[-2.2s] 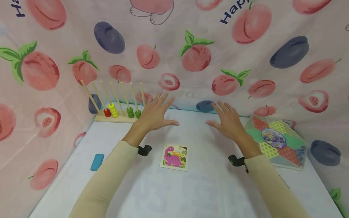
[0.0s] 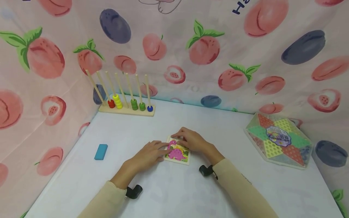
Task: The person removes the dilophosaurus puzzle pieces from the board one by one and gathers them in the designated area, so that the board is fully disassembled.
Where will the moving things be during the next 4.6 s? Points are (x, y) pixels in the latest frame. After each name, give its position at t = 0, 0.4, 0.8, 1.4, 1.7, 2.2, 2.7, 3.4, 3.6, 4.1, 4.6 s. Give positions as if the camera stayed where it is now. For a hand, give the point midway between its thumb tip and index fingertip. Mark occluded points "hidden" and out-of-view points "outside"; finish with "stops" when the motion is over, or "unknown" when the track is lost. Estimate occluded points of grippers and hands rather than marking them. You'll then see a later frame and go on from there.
puzzle piece with pink dinosaur head: (173, 142) (173, 142) (173, 142) (173, 142) (173, 142) (173, 141) (173, 141) (193, 125) (201, 124) (205, 132) (204, 138)
right hand: (175, 140) (174, 140) (174, 141) (174, 141) (173, 140) (174, 139) (173, 140) (194, 123) (201, 124) (207, 130) (205, 136)

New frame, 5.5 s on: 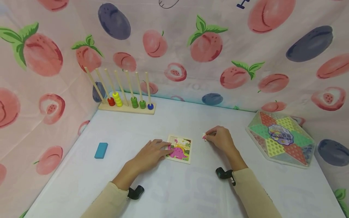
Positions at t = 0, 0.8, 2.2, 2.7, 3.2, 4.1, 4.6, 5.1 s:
right hand: (206, 136) (207, 135) (181, 139) (177, 142) stops

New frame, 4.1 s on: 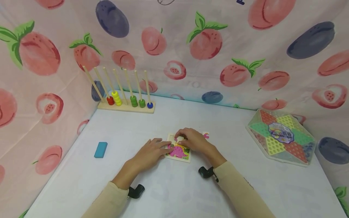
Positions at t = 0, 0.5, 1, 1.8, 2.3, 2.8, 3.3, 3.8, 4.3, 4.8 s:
cream puzzle piece with pink tab: (180, 139) (180, 139) (180, 138) (200, 120) (218, 126) (217, 135) stops
right hand: (177, 141) (178, 141) (177, 140) (198, 123) (218, 126) (220, 135) stops

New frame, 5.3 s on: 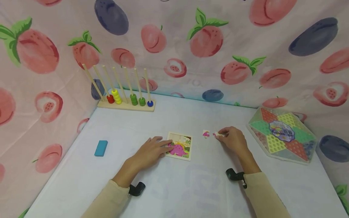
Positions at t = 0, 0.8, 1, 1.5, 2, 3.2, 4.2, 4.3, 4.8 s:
puzzle piece with dark foliage: (187, 139) (187, 139) (187, 139) (187, 140) (188, 139) (195, 130) (233, 135) stops
right hand: (219, 135) (192, 140) (186, 143) (185, 144) (185, 144) (195, 130) (236, 134) (237, 135) (236, 137)

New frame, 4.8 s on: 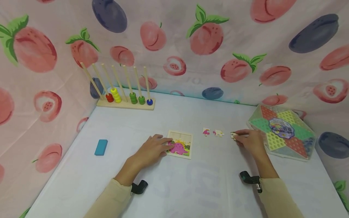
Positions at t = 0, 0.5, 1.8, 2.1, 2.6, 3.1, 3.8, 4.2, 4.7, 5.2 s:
left hand: (172, 150) (172, 150) (172, 150) (172, 150) (171, 151) (171, 149) (170, 156) stops
right hand: (236, 135) (235, 135) (235, 135) (235, 135) (225, 130) (187, 138) (178, 140) stops

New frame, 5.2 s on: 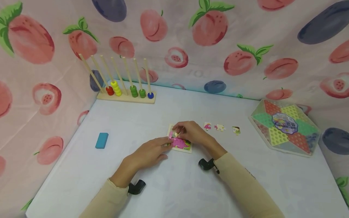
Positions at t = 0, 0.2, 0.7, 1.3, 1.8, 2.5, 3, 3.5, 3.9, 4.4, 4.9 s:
puzzle piece with pink dinosaur neck: (172, 135) (173, 135) (174, 132) (179, 126) (196, 119) (206, 133) (207, 141) stops
left hand: (170, 152) (170, 152) (172, 150) (175, 149) (177, 149) stops
right hand: (177, 134) (176, 135) (176, 133) (180, 127) (198, 119) (211, 132) (210, 140) stops

